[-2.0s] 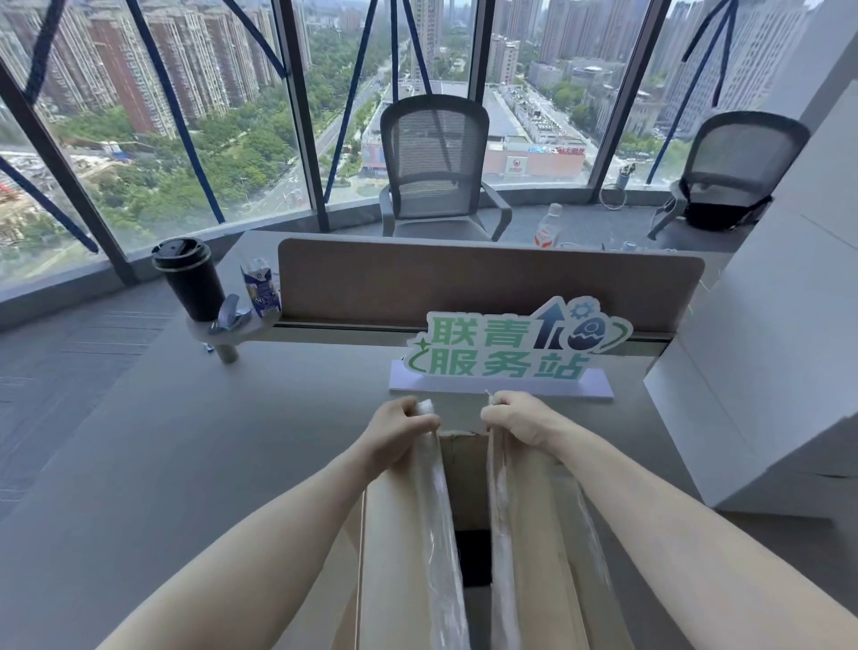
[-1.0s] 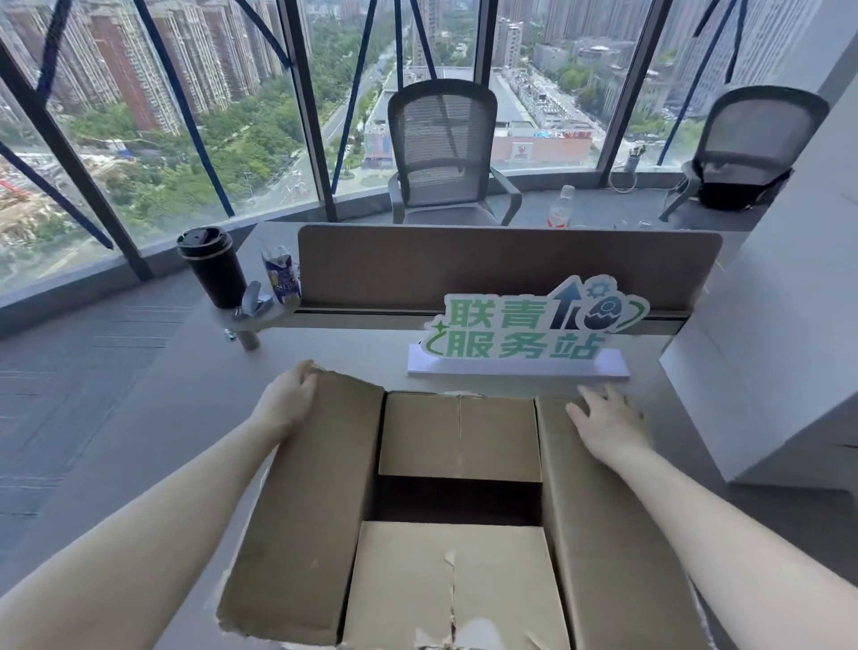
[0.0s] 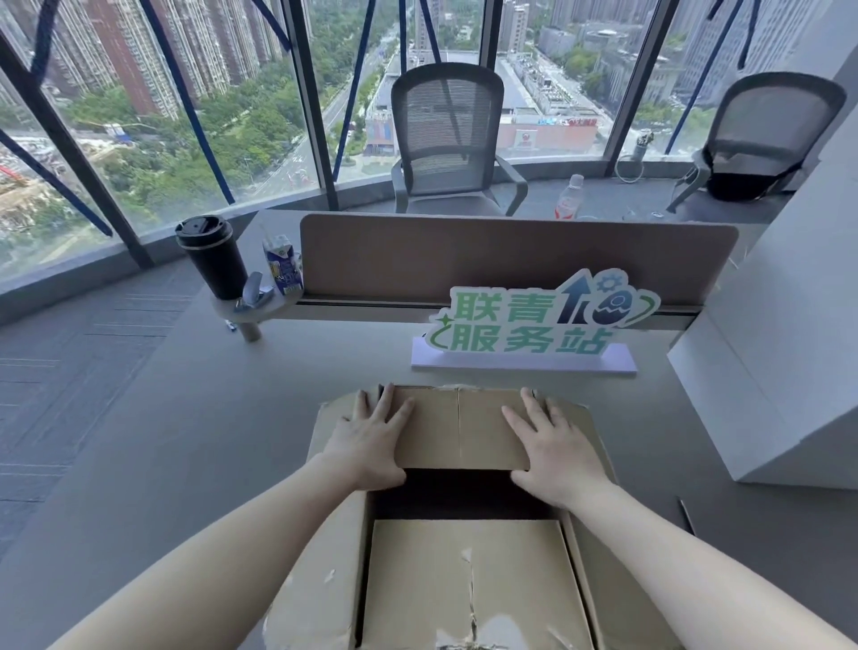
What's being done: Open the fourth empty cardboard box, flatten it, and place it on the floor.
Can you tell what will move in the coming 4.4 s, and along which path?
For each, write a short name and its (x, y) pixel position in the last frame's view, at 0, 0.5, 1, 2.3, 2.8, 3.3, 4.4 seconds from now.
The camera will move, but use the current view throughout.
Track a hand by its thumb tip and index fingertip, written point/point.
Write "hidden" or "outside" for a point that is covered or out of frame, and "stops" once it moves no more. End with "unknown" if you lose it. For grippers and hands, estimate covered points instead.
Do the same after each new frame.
brown cardboard box: (464, 516) (458, 490) (457, 507) (494, 554) (507, 614) (472, 556) (487, 561)
left hand: (396, 469)/(411, 396) (394, 360)/(390, 350) (402, 380)/(411, 378) (464, 521)/(423, 573) outside outside (425, 649)/(404, 618)
right hand: (512, 469)/(507, 401) (505, 361)/(530, 316) (504, 388)/(495, 381) (574, 520)/(551, 547) outside outside (588, 628)/(592, 637)

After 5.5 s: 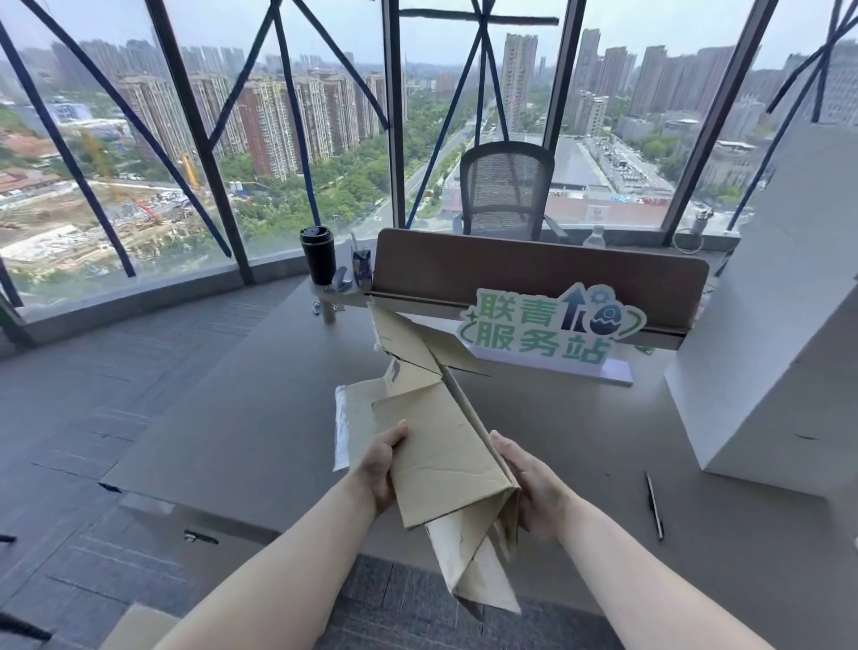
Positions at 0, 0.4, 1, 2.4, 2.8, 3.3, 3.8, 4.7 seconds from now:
brown cardboard box: (440, 442) (453, 443) (473, 425) (498, 366) (479, 435) (426, 462) (420, 479) (424, 448)
left hand: (413, 426)/(429, 435) (415, 415)/(431, 428) (407, 387)/(424, 395) (435, 344)/(439, 346) (395, 440)/(406, 442) (346, 475)/(349, 480) (319, 487)/(310, 463) (434, 407)/(426, 382)
right hand: (485, 435)/(470, 451) (499, 428)/(504, 445) (543, 391)/(522, 361) (537, 428)/(523, 383) (486, 512)/(464, 482) (421, 569)/(410, 504) (473, 506)/(471, 473) (442, 413)/(460, 399)

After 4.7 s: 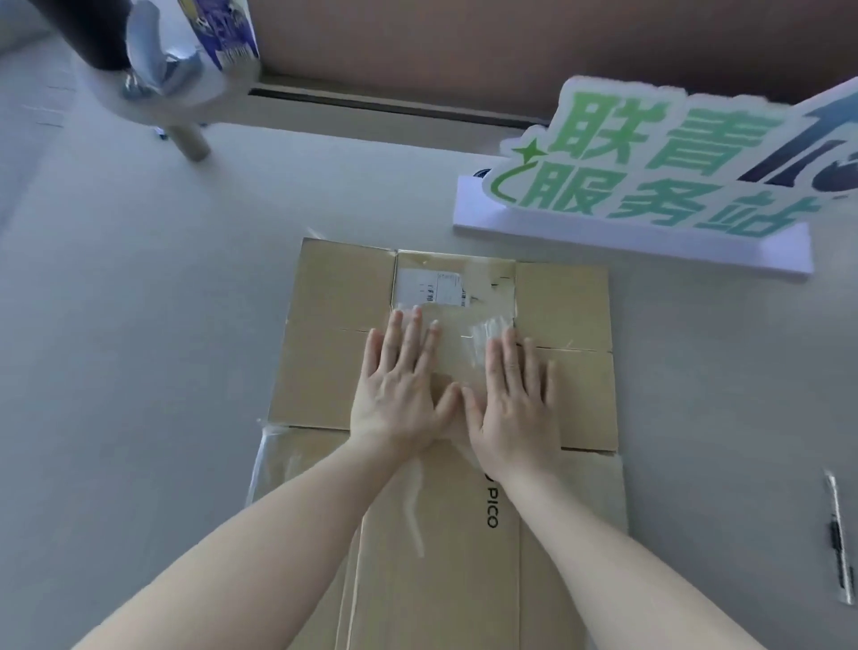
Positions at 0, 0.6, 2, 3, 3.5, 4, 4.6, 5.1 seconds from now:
brown cardboard box: (442, 469) (435, 501) (434, 529) (437, 554) (390, 592) outside outside outside
left hand: (453, 378)/(429, 317) (434, 405)/(421, 348) (394, 604)/(371, 525) (291, 432)/(261, 453) (194, 459)/(177, 495) outside unknown
right hand: (468, 387)/(497, 343) (480, 424)/(496, 381) (480, 609)/(511, 537) (608, 464)/(620, 493) (601, 477)/(608, 514) (326, 437)/(347, 470) outside outside

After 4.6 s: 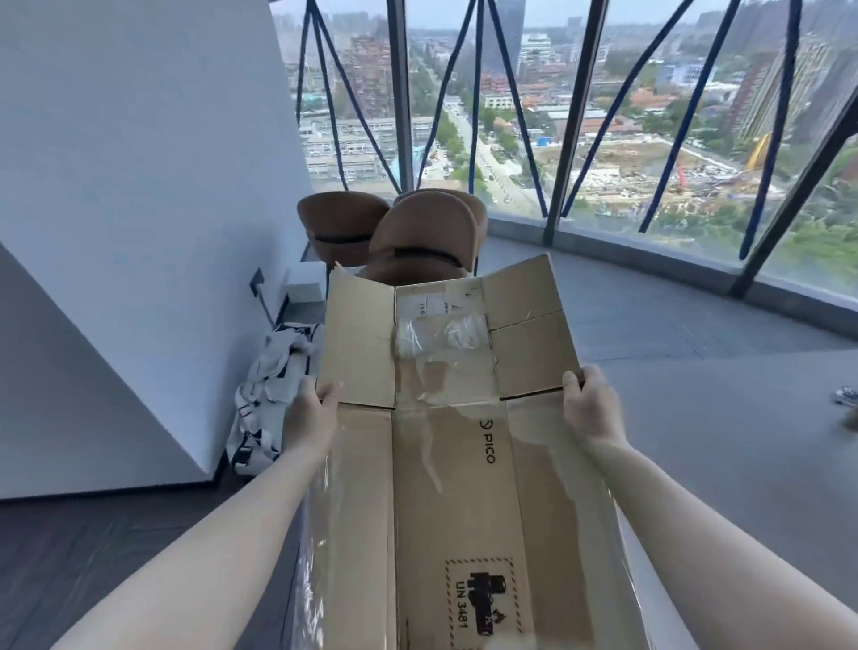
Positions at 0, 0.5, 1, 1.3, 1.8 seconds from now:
brown cardboard box: (453, 462) (380, 417) (409, 469) (421, 502) (434, 518)
left hand: (336, 381)/(326, 390) (296, 366)/(290, 371) (348, 439)/(344, 445) (367, 477)/(365, 484) (386, 492)/(380, 492)
right hand: (572, 375)/(573, 387) (466, 353)/(470, 364) (470, 425)/(474, 431) (473, 465)/(475, 472) (480, 485)/(483, 489)

